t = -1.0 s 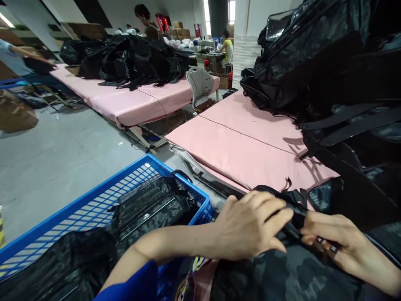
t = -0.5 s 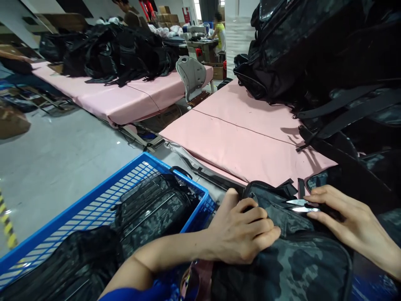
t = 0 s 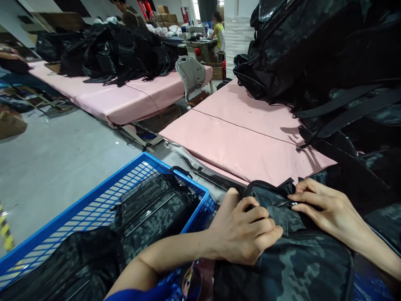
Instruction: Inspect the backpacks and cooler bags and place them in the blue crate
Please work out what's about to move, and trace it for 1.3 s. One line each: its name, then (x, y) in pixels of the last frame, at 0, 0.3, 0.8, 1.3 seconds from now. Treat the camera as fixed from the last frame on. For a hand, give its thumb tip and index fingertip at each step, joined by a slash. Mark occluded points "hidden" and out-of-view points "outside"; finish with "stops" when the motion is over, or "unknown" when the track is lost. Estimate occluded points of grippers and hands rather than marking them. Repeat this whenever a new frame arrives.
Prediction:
small thread snips: (297, 204) (296, 203) (317, 201) (325, 214)
right hand: (296, 206)/(290, 201) (297, 206)/(290, 200) (319, 207)/(312, 200) (325, 218)/(315, 211)

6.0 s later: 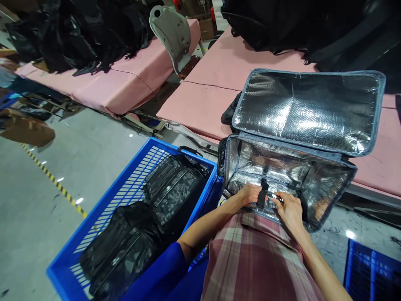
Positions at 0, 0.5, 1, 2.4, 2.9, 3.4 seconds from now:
small thread snips: (276, 197) (280, 198) (275, 194) (262, 200) (275, 191) (271, 188)
right hand: (275, 197)/(275, 195) (278, 196)/(278, 196) (273, 189)/(272, 192) (264, 200)/(256, 196) (268, 194)/(267, 195) (264, 187)/(265, 188)

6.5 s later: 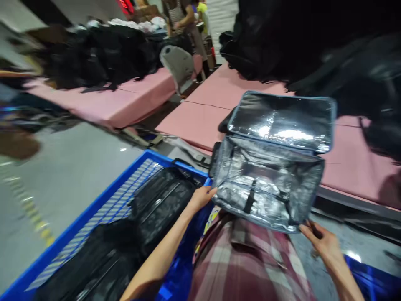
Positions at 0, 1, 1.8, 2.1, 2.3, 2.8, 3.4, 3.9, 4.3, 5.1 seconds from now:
small thread snips: (315, 230) hidden (286, 150) (285, 151) (285, 153) (279, 150) hidden hidden hidden hidden
left hand: (220, 189)/(219, 192) (271, 152)/(270, 152) (270, 152)/(268, 153) (270, 152)/(268, 153) (271, 152)/(268, 154) (271, 151)/(267, 154) (273, 152)/(273, 154) (280, 156)/(278, 159) (258, 146)/(258, 148) (254, 148)/(251, 148)
right hand: (309, 226)/(310, 224) (303, 166)/(291, 158) (293, 151)/(290, 148) (297, 151)/(289, 149) (295, 152)/(289, 151) (284, 149)/(281, 147) (301, 151)/(294, 147) (300, 153)/(292, 151) (296, 151)/(287, 148) (274, 146)/(270, 141)

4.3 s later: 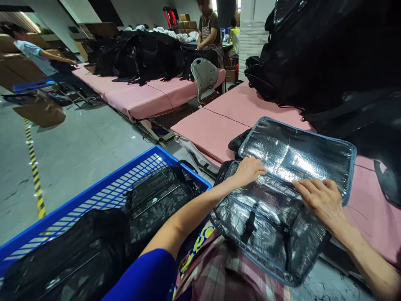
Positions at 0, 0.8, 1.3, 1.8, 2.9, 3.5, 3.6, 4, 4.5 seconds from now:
left hand: (265, 171)/(265, 172) (261, 172)/(258, 171) (260, 174)/(260, 176) (259, 179)/(256, 179) (257, 171)/(256, 173) (256, 170)/(256, 170) (255, 169)/(255, 171) (254, 169)/(253, 171) (257, 170)/(256, 171)
right hand: (303, 186)/(295, 181) (281, 175)/(278, 170) (282, 176)/(277, 171) (281, 175)/(275, 172) (277, 174)/(276, 170) (274, 184)/(272, 180) (274, 183)/(273, 179) (270, 177)/(270, 174) (272, 177)/(271, 175)

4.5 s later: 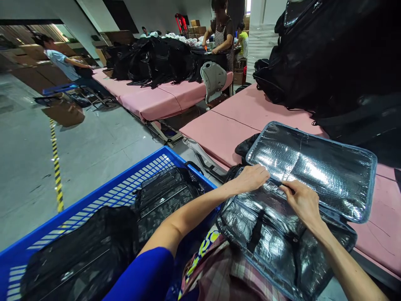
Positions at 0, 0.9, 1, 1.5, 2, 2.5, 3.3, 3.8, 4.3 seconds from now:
left hand: (267, 177)/(265, 178) (279, 183)/(285, 187) (280, 183)/(286, 187) (280, 186)/(277, 187) (282, 182)/(281, 184) (292, 193)/(288, 192) (295, 193)/(291, 194) (292, 193)/(289, 195) (286, 191)/(287, 193)
right hand: (282, 185)/(281, 183) (294, 202)/(292, 198) (295, 203)/(292, 198) (297, 203)/(295, 197) (293, 195)/(293, 191) (314, 210)/(313, 204) (317, 210)/(316, 204) (313, 207)/(310, 204) (303, 201)/(300, 196)

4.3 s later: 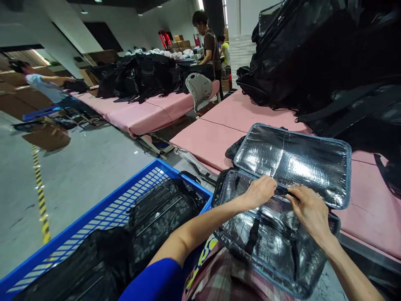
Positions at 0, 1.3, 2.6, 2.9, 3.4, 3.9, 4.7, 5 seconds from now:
camouflage cooler bag with silver lining: (282, 208) (282, 216) (281, 206) (281, 207) (283, 209) stops
left hand: (272, 187)/(274, 188) (254, 188)/(255, 182) (251, 171)/(253, 173) (251, 172)/(253, 173) (260, 173)/(261, 174) (272, 178)/(272, 181) stops
right hand: (288, 193)/(286, 190) (275, 190)/(275, 194) (265, 171)/(266, 172) (269, 172)/(269, 171) (288, 184)/(288, 187) (288, 183)/(291, 178) (289, 185)/(288, 183) (286, 184)/(285, 182)

